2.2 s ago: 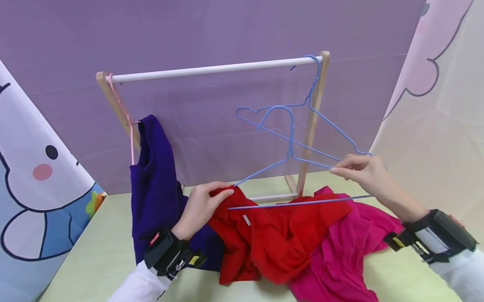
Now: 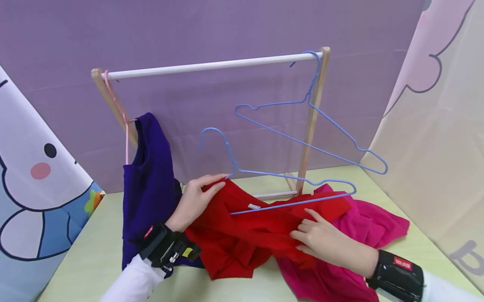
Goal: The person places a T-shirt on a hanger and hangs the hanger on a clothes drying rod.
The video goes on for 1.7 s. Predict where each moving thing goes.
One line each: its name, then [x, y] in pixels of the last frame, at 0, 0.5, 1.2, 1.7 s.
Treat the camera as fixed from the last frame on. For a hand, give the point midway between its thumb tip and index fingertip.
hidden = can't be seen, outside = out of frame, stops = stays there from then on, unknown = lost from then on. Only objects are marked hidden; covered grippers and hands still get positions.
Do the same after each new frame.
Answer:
blue wire hanger: [242, 178] [227, 181] [233, 191] hidden
left hand: [226, 179] [215, 186] [219, 194] unknown
right hand: [288, 238] [316, 217] [315, 204] unknown

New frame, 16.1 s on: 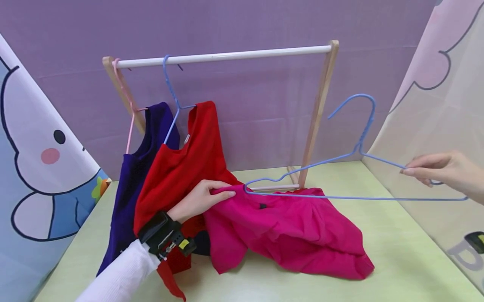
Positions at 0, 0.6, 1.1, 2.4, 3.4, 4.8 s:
blue wire hanger: [357, 161] [356, 161] [356, 163] [282, 179] [252, 186] [250, 185]
left hand: [233, 191] [233, 191] [234, 192] [244, 198] [248, 192] [245, 192]
right hand: [395, 171] [392, 171] [393, 172] [321, 179] [291, 187] [279, 230]

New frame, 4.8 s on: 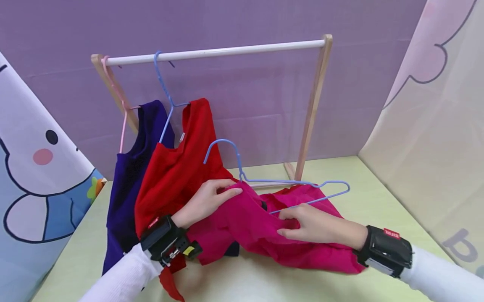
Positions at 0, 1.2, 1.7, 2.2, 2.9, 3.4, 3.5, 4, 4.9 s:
magenta T-shirt: [274, 228] [278, 223] [278, 223] [280, 231] [282, 229] [282, 233] [283, 233] [289, 233] [302, 235]
blue wire hanger: [245, 183] [234, 183] [240, 192] [251, 191] [249, 192] [252, 197] [253, 197] [274, 191] [299, 191]
left hand: [240, 190] [225, 197] [232, 201] [244, 195] [242, 199] [245, 203] [245, 204] [240, 203] [230, 201]
right hand: [275, 227] [333, 201] [329, 193] [301, 205] [310, 203] [295, 207] [296, 208] [316, 202] [346, 209]

